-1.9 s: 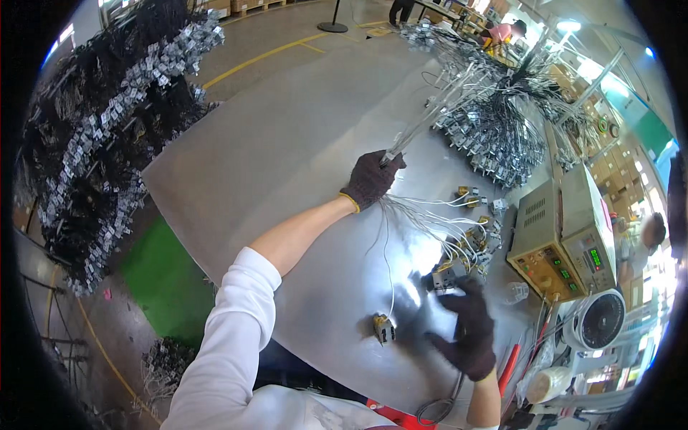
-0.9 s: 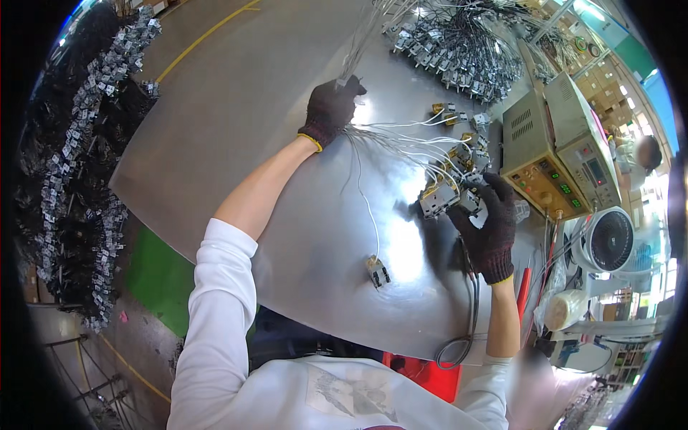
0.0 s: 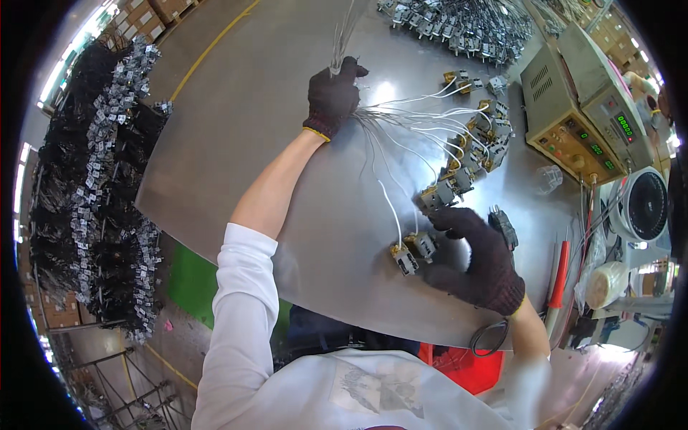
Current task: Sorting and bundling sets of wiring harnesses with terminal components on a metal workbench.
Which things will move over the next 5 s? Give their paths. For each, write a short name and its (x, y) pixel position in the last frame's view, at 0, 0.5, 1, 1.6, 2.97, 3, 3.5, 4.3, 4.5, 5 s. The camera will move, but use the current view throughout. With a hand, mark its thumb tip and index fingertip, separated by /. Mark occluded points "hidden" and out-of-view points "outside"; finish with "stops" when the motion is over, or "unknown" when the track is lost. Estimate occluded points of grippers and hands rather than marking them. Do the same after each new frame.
bundle of white wires with metal terminal components: (403, 131) (396, 128) (390, 131) (395, 134) (372, 153) (369, 152) (367, 147) (354, 161) (347, 159) (344, 158)
left hand: (353, 61)/(365, 77) (350, 67)/(358, 74) (345, 62)/(353, 74) (358, 54)/(365, 70) (353, 57)/(361, 72) (353, 58)/(361, 73) (348, 59)/(357, 73) (335, 63)/(344, 77) (333, 63)/(342, 77) (316, 105)/(305, 79)
right hand: (435, 257)/(442, 220) (434, 211)/(459, 161) (423, 242)/(415, 207) (492, 176)/(485, 106) (472, 158)/(482, 122) (475, 138)/(483, 102) (440, 88)/(443, 73) (450, 146)/(446, 136) (441, 147)/(439, 142) (434, 146)/(437, 150)

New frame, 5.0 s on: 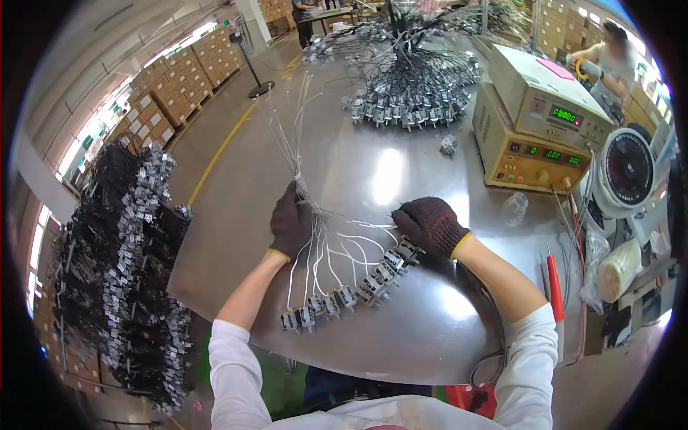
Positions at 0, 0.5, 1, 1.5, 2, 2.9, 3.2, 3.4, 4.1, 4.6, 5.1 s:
bundle of white wires with metal terminal components: (331, 243) (358, 251) (377, 251) (383, 259) (381, 256) (394, 254) (396, 253) (399, 252) (440, 222) (421, 216) (431, 209)
left hand: (304, 203)/(292, 184) (363, 248)/(375, 225) (381, 237)/(392, 225) (378, 241)/(399, 226) (381, 230)/(405, 212) (388, 226)/(408, 210) (386, 229)/(406, 214) (395, 230)/(409, 216) (408, 214)/(421, 200) (410, 217)/(426, 190) (416, 205)/(429, 188)
right hand: (397, 216)/(406, 218) (400, 216)/(409, 218) (421, 225)/(417, 219) (463, 279)/(464, 244) (434, 266)/(437, 216) (440, 279)/(434, 247) (460, 205)/(447, 180) (440, 165)/(414, 136) (503, 190)/(486, 176) (504, 164)/(497, 163) (481, 195)/(462, 184)

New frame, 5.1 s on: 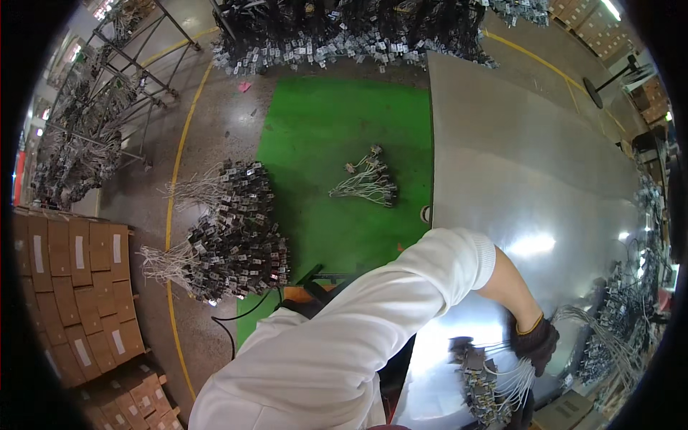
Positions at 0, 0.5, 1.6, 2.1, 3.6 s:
bundle of white wires with metal terminal components: (514, 374) (508, 373) (483, 377) (487, 362) (483, 357)
left hand: (521, 361)/(530, 373) (517, 358)/(529, 373) (505, 356)/(517, 367) (513, 346)/(521, 366) (514, 340)/(520, 362)
right hand: (511, 411)/(524, 396) (530, 400)/(523, 392) (442, 428)/(467, 420) outside outside/(490, 426)

